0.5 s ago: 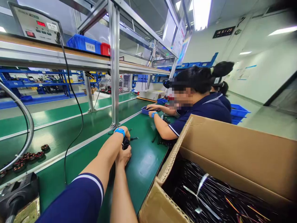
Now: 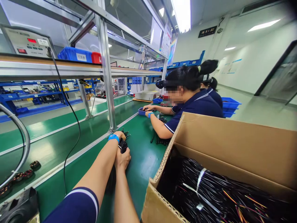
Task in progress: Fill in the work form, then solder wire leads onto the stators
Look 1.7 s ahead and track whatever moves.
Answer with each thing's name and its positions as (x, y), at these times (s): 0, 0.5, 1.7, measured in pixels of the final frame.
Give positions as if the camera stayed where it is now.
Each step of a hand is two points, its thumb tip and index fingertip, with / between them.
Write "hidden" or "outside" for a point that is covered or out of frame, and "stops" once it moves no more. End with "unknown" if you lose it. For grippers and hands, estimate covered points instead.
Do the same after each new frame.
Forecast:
bundle of black cables: (122, 146) (109, 155) hidden
right hand: (119, 146)/(125, 146) (134, 145)/(128, 146) unknown

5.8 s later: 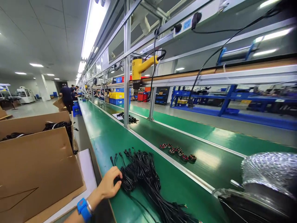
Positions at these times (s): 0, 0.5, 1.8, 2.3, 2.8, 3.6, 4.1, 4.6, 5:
bundle of black cables: (143, 175) (147, 190) stops
white plastic tie strip: hidden (195, 186) (175, 158) (179, 166) (181, 167) (182, 169) (189, 178) (176, 164) (143, 147)
left hand: (120, 183)/(121, 181) outside/(185, 202) (165, 151)/(173, 163) (175, 161)/(175, 159) (181, 167)/(181, 176) (179, 168)/(184, 169) (184, 179)/(184, 178) (178, 167)/(176, 163) (132, 138)/(133, 138)

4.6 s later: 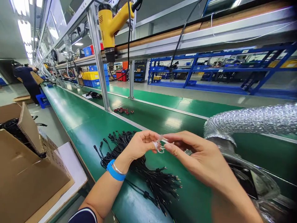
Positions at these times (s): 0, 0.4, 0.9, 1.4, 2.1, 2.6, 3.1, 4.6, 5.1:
white plastic tie strip: (160, 145) (126, 132) (108, 126) (108, 126) (118, 106) (137, 120) (104, 120) hidden (155, 128)
cluster of small copper-wound stators: (123, 111) (123, 111) (119, 110) (120, 110) hidden hidden hidden (162, 146) (163, 148)
left hand: (161, 147)/(159, 143) (114, 124)/(114, 124) (109, 127)/(108, 126) (110, 126)/(109, 127) (118, 106)/(116, 105) (137, 122)/(134, 120) (105, 118)/(104, 121) (159, 137)/(152, 136) (159, 122)/(153, 130)
right hand: (165, 142)/(161, 139) (132, 112)/(134, 109) (120, 112)/(122, 108) (122, 114)/(124, 113) unknown

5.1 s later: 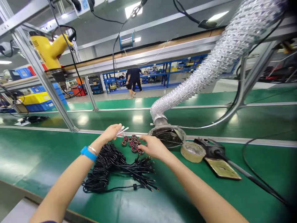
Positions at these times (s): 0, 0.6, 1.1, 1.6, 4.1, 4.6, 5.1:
white plastic tie strip: (123, 130) (167, 139) (168, 149) (171, 132) (168, 151) (163, 134) (159, 130)
left hand: (123, 123)/(122, 132) (166, 140)/(157, 145) (164, 138)/(159, 125) (167, 140)/(165, 143) (170, 155)/(169, 158) (171, 134)/(162, 133) (162, 127)/(159, 129)
right hand: (139, 146)/(138, 140) (175, 129)/(171, 132) (166, 133)/(163, 136) (189, 116)/(182, 117) unknown

